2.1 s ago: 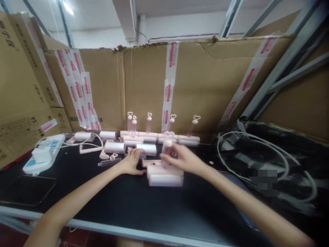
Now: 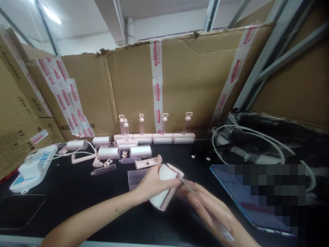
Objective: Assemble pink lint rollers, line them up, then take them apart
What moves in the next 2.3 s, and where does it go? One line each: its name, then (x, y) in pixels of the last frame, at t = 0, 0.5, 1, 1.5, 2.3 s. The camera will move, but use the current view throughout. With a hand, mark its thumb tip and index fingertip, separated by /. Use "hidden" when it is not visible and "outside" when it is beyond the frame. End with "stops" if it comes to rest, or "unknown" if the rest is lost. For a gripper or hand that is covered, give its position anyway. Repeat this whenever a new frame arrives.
pink roller frame: (172, 187) (190, 177) (180, 181) (175, 166) (175, 166)
white lint roll: (163, 187) (179, 174) (157, 159) (134, 164) (139, 158)
clear roller handle: (184, 194) (188, 192) (191, 190) (195, 188) (195, 188)
pink heart cap: (219, 205) (232, 197) (227, 199) (220, 201) hidden
clear-handled screwdriver: (202, 203) (203, 195) (184, 163) (151, 155) (173, 140)
left hand: (181, 180)/(175, 172) (188, 162)/(184, 164) (173, 153)/(165, 151) (136, 166)/(138, 159) (147, 158)/(143, 149)
right hand: (192, 198)/(183, 199) (191, 180)/(191, 188) (181, 167)/(182, 172) (145, 168)/(147, 162) (174, 125)/(168, 138)

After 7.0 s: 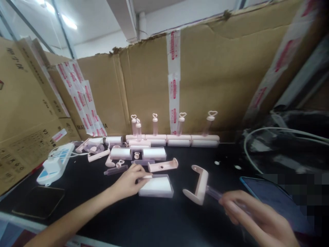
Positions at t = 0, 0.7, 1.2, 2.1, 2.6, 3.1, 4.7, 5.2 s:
pink roller frame: (201, 185) (200, 185) (166, 191) (154, 195) (156, 217) (127, 187) (147, 181) (147, 181)
white lint roll: (156, 185) (97, 188) (94, 175) stops
clear roller cover: (156, 190) (96, 193) (93, 180) stops
clear roller handle: (215, 194) (217, 196) (186, 194) (176, 198) (175, 240) hidden hidden hidden
pink heart cap: hidden hidden hidden (203, 206) hidden hidden outside (148, 207)
left hand: (148, 179)/(152, 176) (85, 195)/(94, 178) (169, 208)/(164, 174) (161, 188)/(158, 187) (165, 233)/(162, 226) (125, 193)/(125, 182) outside outside
right hand: (225, 200)/(221, 207) (216, 197)/(212, 193) (185, 194)/(181, 186) (182, 183)/(178, 184) outside/(160, 245) unknown

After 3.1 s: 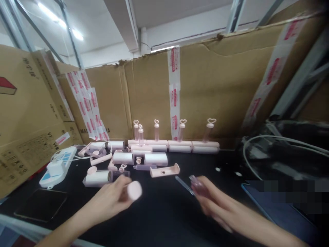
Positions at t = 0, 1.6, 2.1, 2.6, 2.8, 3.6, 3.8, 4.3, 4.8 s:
pink roller frame: (132, 191) (151, 185) stops
clear roller handle: hidden hidden hidden (133, 218) (131, 186) (124, 174) (122, 171) stops
pink heart cap: hidden outside (153, 210) (150, 179) (149, 170) hidden hidden hidden hidden
pink roller frame: (180, 143) (180, 143) (180, 143) (180, 143) (180, 143) (182, 136) (186, 151) (166, 187) (187, 170)
white lint roll: (180, 149) (180, 149) (180, 149) (180, 149) (180, 149) (181, 144) (186, 161) (167, 196) (184, 179)
clear roller cover: (180, 150) (180, 150) (180, 150) (180, 150) (180, 150) (181, 146) (185, 163) (167, 199) (170, 196)
clear roller handle: (181, 134) (181, 134) (181, 134) (181, 134) (181, 134) (186, 127) (196, 134) (170, 171) (243, 169)
pink heart cap: (183, 123) (183, 123) (183, 123) (183, 123) (183, 123) (188, 116) (203, 112) (174, 158) (314, 163)
pink roller frame: (164, 171) (164, 171) (164, 171) (164, 171) (163, 173) (168, 165) stops
left hand: (129, 197)/(129, 187) outside outside (128, 219)/(133, 215) (144, 204)/(152, 198) (150, 182)/(148, 158) (150, 184)/(151, 167) (158, 202)/(154, 173) (161, 206)/(156, 177)

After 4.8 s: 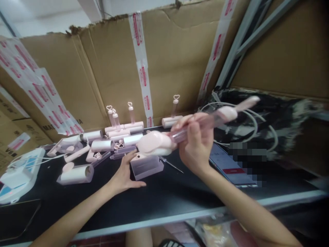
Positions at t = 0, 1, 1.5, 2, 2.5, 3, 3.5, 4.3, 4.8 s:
clear-handled screwdriver: (172, 165) (167, 152) (159, 176) (186, 144) (172, 126) (173, 131) (160, 148) (157, 149) (156, 150)
pink roller frame: (157, 141) (137, 179) (138, 175) (175, 140) (166, 135) (153, 139) stops
white lint roll: (156, 150) (131, 178) (133, 176) (163, 140) (153, 141) (135, 143) (140, 154) (141, 159) (142, 161)
clear roller handle: (194, 128) (158, 182) (150, 175) (192, 143) (182, 145) (173, 146) stops
pink heart cap: (235, 110) (180, 186) (199, 164) (216, 145) (195, 129) (190, 138) (185, 148) stops
left hand: (141, 177)/(134, 154) (137, 170)/(133, 159) (140, 167)/(133, 158) (170, 130)/(165, 129) (153, 127)/(155, 128) (145, 146)/(139, 138) (144, 156)/(143, 147) (142, 157)/(142, 149) (142, 158)/(142, 153)
right hand: (191, 124)/(191, 123) (165, 148)/(166, 149) (156, 172)/(145, 175) (178, 144)/(175, 145) (171, 123)/(167, 127) (164, 128)/(161, 130) (147, 152)/(145, 145) (149, 159)/(147, 150) (150, 162)/(148, 154)

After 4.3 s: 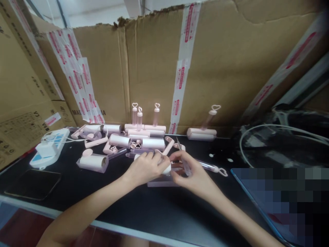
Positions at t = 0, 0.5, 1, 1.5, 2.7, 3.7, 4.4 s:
clear-handled screwdriver: (185, 163) (183, 163) (185, 164) (186, 164) (207, 128) hidden hidden
pink roller frame: (180, 148) (180, 148) (180, 148) (180, 148) (180, 148) (188, 143) hidden
white lint roll: (158, 167) (159, 168) (159, 169) (159, 169) (161, 160) (122, 161) (120, 162)
clear roller cover: (161, 182) (161, 182) (161, 182) (161, 182) (161, 182) (124, 167) (119, 167)
clear roller handle: (205, 166) (205, 166) (205, 166) (205, 166) (205, 166) (207, 154) (216, 172)
left hand: (163, 166)/(164, 157) (162, 167)/(162, 161) (163, 173)/(164, 160) (164, 171)/(162, 161) (170, 168)/(165, 150) (151, 165)/(147, 142) unknown
right hand: (172, 171)/(172, 161) (172, 174)/(172, 164) (173, 175)/(172, 162) (178, 176)/(173, 165) (225, 118)/(216, 122) (202, 159)/(203, 155) (209, 180)/(211, 180)

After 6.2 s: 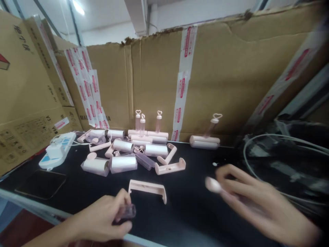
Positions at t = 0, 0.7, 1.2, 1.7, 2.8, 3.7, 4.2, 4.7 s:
clear-handled screwdriver: hidden hidden hidden hidden hidden (195, 212) (198, 221) (201, 230)
pink roller frame: (148, 189) (156, 166) (185, 163) stops
clear roller handle: (125, 213) (177, 183) (174, 186) (171, 189) hidden hidden hidden hidden
pink lint roller with heart handle: (205, 140) (205, 140) (205, 141) hidden hidden (155, 205) (180, 208) (201, 215)
clear roller cover: (204, 145) (204, 146) (204, 146) hidden (168, 191) (161, 183) stops
left hand: (127, 230)/(129, 217) (172, 186)/(184, 177) (177, 187)/(185, 186) (154, 198)/(151, 196) (165, 213)/(151, 162) (171, 207)/(163, 183) (175, 209)/(163, 193) (187, 210)/(172, 198)

